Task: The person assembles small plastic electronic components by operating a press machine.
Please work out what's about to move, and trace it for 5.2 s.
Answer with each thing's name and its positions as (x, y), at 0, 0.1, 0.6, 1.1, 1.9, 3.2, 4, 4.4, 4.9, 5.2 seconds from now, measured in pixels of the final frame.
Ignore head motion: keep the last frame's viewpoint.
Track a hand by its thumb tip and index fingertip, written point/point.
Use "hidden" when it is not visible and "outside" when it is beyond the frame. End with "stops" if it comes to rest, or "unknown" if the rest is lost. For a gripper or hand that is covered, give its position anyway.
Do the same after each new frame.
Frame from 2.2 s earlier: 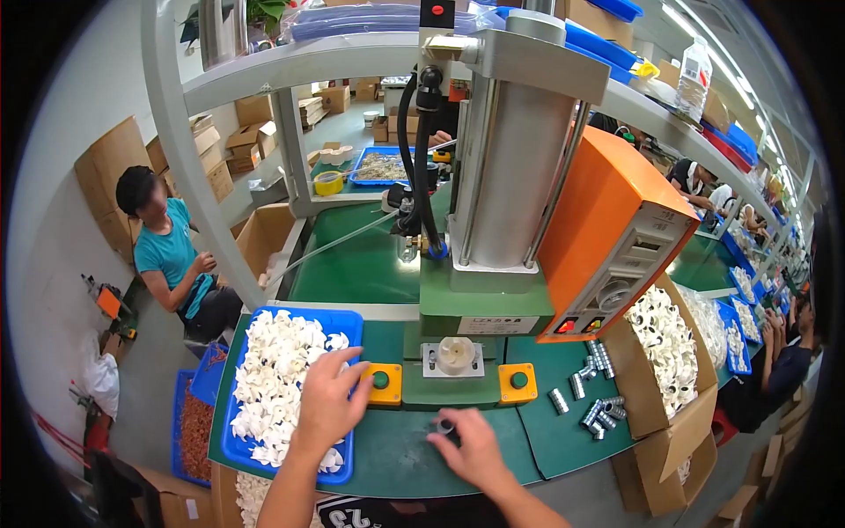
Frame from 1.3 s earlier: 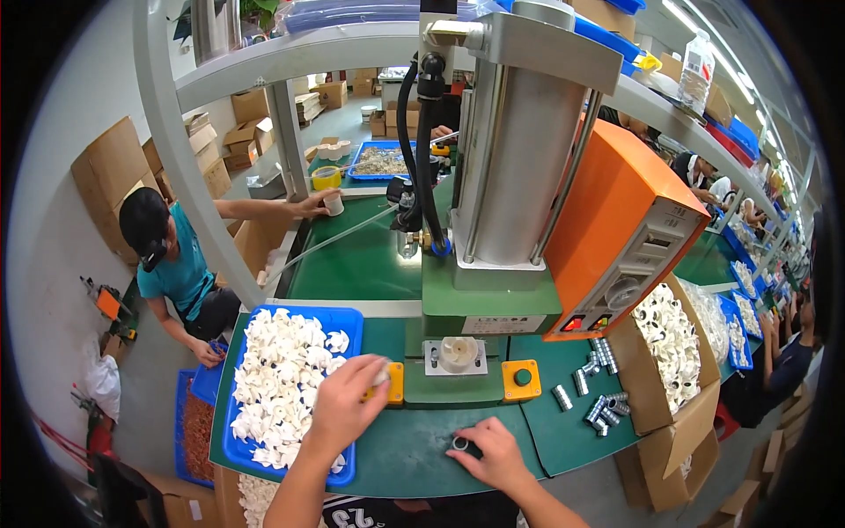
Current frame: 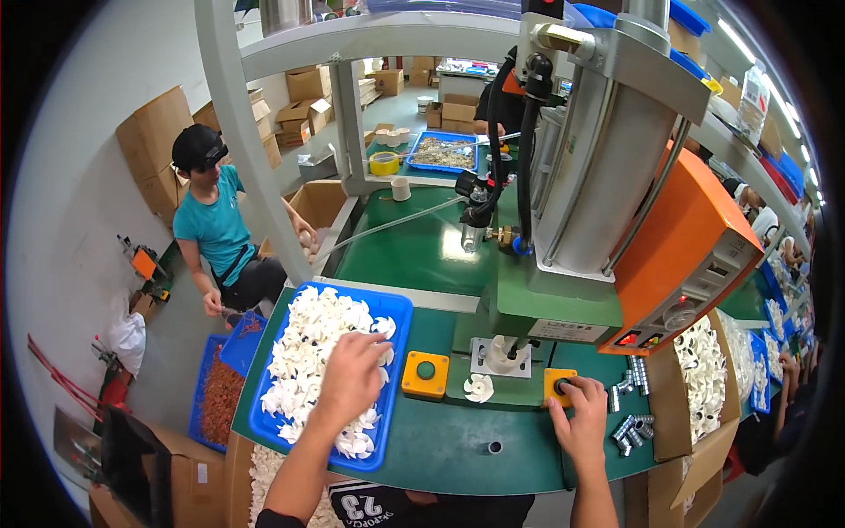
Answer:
stack of metal rings: (495, 447) (495, 447) (495, 447) (495, 447) (494, 447) (529, 346) (502, 439) stops
white plastic impeller: (503, 351) (503, 351) (503, 351) (638, 366) hidden hidden hidden hidden hidden hidden
white plastic impeller: hidden hidden (368, 364) (426, 357) hidden (501, 350) stops
left hand: (377, 364)/(388, 348) (360, 372)/(371, 356) (374, 374)/(373, 348) (428, 363)/(430, 341) (513, 367)/(521, 350) (427, 381)/(431, 369) (424, 389)/(430, 372) (441, 373)/(448, 363) (467, 389)/(464, 367) (481, 391)/(476, 364)
right hand: (550, 405)/(565, 389) (550, 401)/(564, 387) (514, 360)/(536, 332) (626, 356)/(652, 347) (476, 456)/(492, 430) (505, 347)/(521, 336) (529, 417)/(559, 393) (538, 404)/(559, 385) (521, 418)/(538, 398) (514, 371)/(536, 348)

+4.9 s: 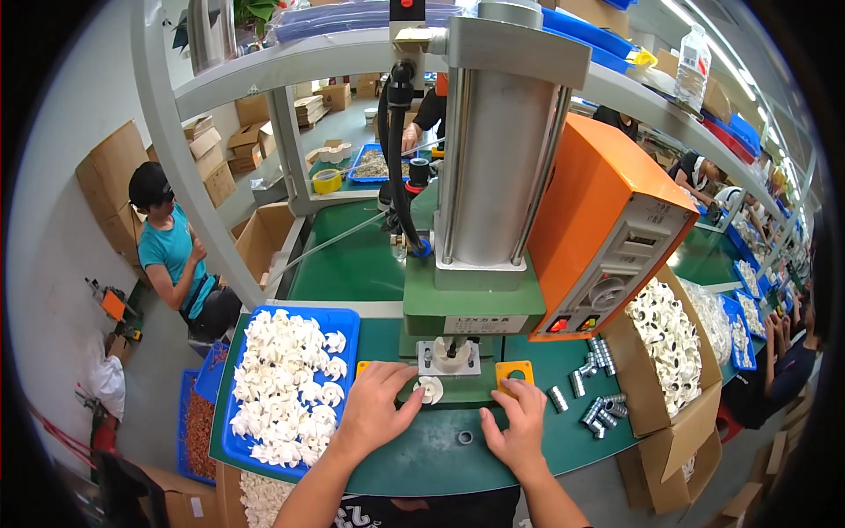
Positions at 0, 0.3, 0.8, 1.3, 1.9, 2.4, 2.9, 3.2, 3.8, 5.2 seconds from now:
stack of metal rings: (465, 437) (465, 437) (465, 437) (465, 437) (467, 435) (466, 342) (473, 426) (478, 441) stops
white plastic impeller: (429, 389) (429, 389) (434, 380) (454, 348) (454, 348) (450, 350) (450, 350) (450, 350) (450, 350) hidden
white plastic impeller: (450, 352) (450, 352) (575, 355) hidden hidden hidden hidden hidden hidden hidden
white plastic impeller: hidden hidden hidden hidden hidden hidden (302, 375) (303, 376) hidden (430, 374)
left hand: (420, 392)/(415, 371) (435, 393)/(426, 367) (440, 393)/(428, 369) (455, 357)/(449, 345) (454, 358)/(451, 345) (304, 377)/(294, 358) (306, 376)/(303, 367) (307, 374)/(304, 363) (394, 403)/(399, 378) (422, 372)/(425, 361)
right hand: (483, 415)/(496, 394) (465, 369)/(484, 344) (566, 355)/(584, 333) (478, 462)/(491, 432) (460, 444)/(468, 428) (448, 343)/(458, 331) (464, 434)/(473, 419) (476, 449)/(484, 428) (510, 398)/(523, 378) (578, 338)/(600, 316)

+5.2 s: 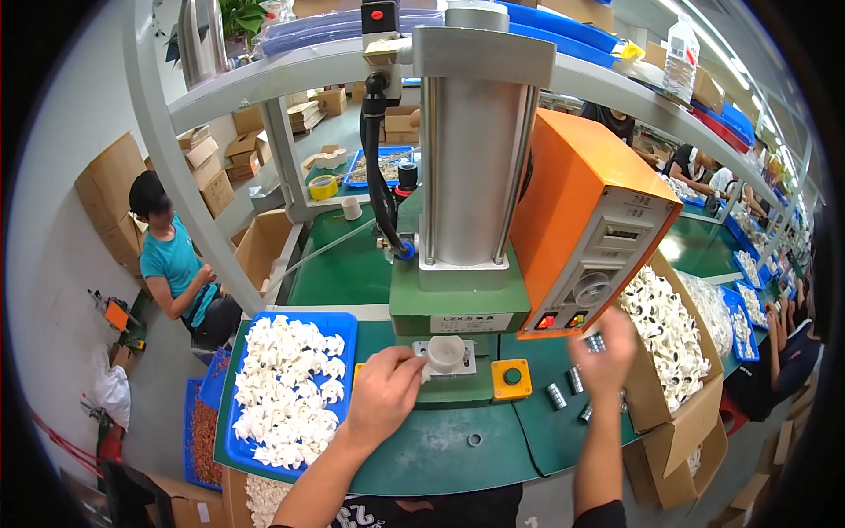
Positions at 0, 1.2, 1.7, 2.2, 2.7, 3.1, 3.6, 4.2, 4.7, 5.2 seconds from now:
stack of metal rings: (474, 440) (461, 434) (462, 434) (463, 434) (464, 427) (465, 420) (469, 440) stops
white plastic impeller: (421, 372) (425, 449) (446, 353) (447, 343) (441, 349) (441, 349) (441, 349) (441, 349) (455, 347) hidden
white plastic impeller: hidden hidden hidden hidden hidden hidden hidden hidden (329, 425) (371, 398)
left hand: (416, 371)/(418, 360) (407, 459)/(411, 437) (429, 364)/(424, 340) (426, 355)/(423, 339) (364, 407)/(352, 383) (344, 459)/(335, 437) (386, 407)/(380, 379) (329, 444)/(329, 424) (334, 434)/(330, 420) (383, 409)/(364, 397)
right hand: (572, 333)/(593, 310) (457, 448)/(459, 430) (458, 447)/(459, 432) (460, 442)/(464, 425) (443, 343)/(457, 319) (460, 425)/(470, 415) (500, 397)/(516, 378) (498, 390)/(509, 371) (431, 345)/(447, 320) (617, 308)/(651, 288)

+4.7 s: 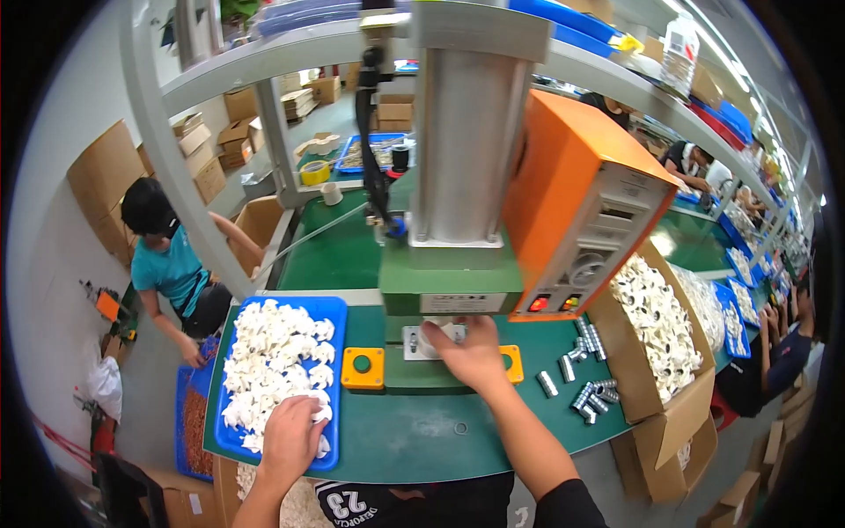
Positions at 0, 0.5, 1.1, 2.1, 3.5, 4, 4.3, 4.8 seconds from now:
white plastic impeller: (318, 413) (360, 385) (437, 333) (437, 332) (437, 332) (447, 326) (507, 338) hidden
white plastic impeller: hidden hidden hidden hidden hidden (309, 382) (294, 387) (346, 367)
left hand: (323, 422)/(319, 408) (372, 396)/(353, 384) (449, 343)/(429, 335) (413, 372)/(411, 345) (316, 397)/(311, 376) (312, 392)/(309, 374) (300, 392)/(298, 374) (403, 346)/(413, 333)
right hand: (421, 331)/(438, 305) (609, 297)/(643, 278) (448, 444)/(459, 422) (461, 368)/(468, 345) (486, 372)/(501, 354) (421, 324)/(441, 297) (494, 339)/(513, 314) (536, 383)/(551, 361)

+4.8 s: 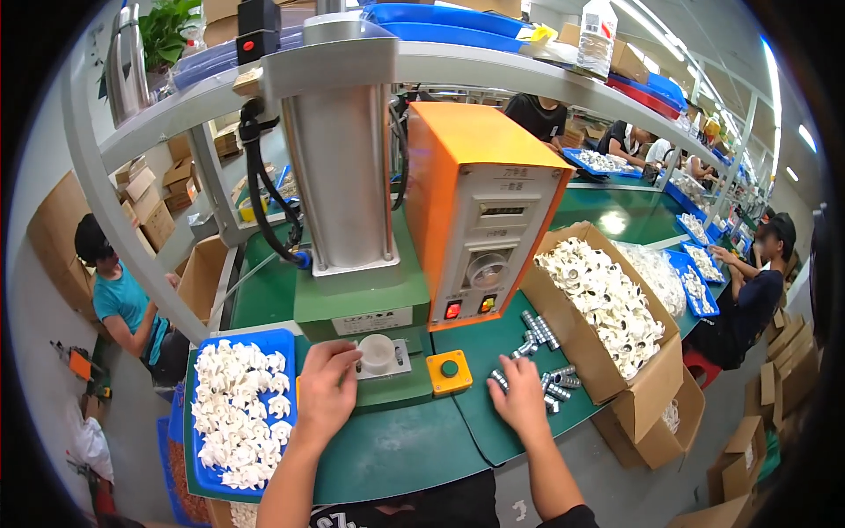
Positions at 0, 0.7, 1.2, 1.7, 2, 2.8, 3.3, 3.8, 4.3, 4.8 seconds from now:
stack of metal rings: (499, 381) (489, 379) (461, 387) (412, 341) (404, 346) (419, 433) (426, 431) stops
white plastic impeller: (299, 397) (370, 351) (373, 349) (376, 348) (370, 348) (379, 348) (372, 354) (372, 354) (372, 354) (391, 349)
left hand: (348, 369)/(354, 355) (371, 374)/(382, 364) (377, 367)/(381, 350) (375, 368)/(381, 350) (382, 373)/(384, 357) (383, 372)/(381, 344) (322, 407)/(317, 387) (304, 400)/(303, 388) (265, 405)/(252, 391) (261, 410)/(250, 392)
right hand: (492, 382)/(502, 359) (476, 386)/(485, 369) (447, 399)/(455, 378) (396, 345)/(406, 324) (381, 346)/(388, 327) (418, 443)/(421, 425) (447, 405)/(459, 377) (456, 382)/(463, 370) (411, 368)/(421, 339) (384, 350)/(396, 328)

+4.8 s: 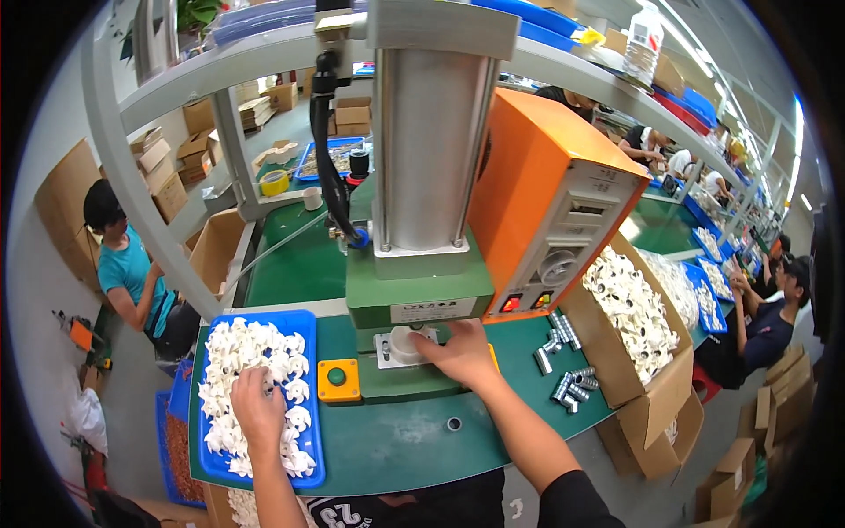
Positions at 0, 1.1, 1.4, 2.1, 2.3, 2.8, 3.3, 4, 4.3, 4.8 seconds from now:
stack of metal rings: (454, 424) (454, 424) (454, 424) (450, 424) (434, 345) (437, 352) (442, 420) stops
white plastic impeller: (268, 383) (346, 385) (405, 351) (407, 341) (407, 341) (407, 341) (407, 341) (407, 341) (407, 341) (421, 331)
white plastic impeller: hidden hidden hidden hidden hidden hidden hidden (299, 463) (299, 463) (276, 453)
left hand: (274, 391)/(264, 372) (349, 397)/(345, 373) (407, 361)/(400, 343) (358, 411)/(355, 394) (336, 437)/(331, 422) (357, 417)/(348, 393) (359, 409)/(346, 382) (294, 452)/(292, 434) (296, 476)/(290, 455) (287, 466)/(280, 463)
right hand: (414, 338)/(427, 316) (506, 275)/(502, 269) (575, 258)/(583, 241) (439, 427)/(447, 410) (423, 361)/(432, 340) (424, 365)/(436, 348) (447, 426)/(461, 392) (472, 377)/(484, 364) (441, 369)/(455, 350) (411, 337)/(427, 316)

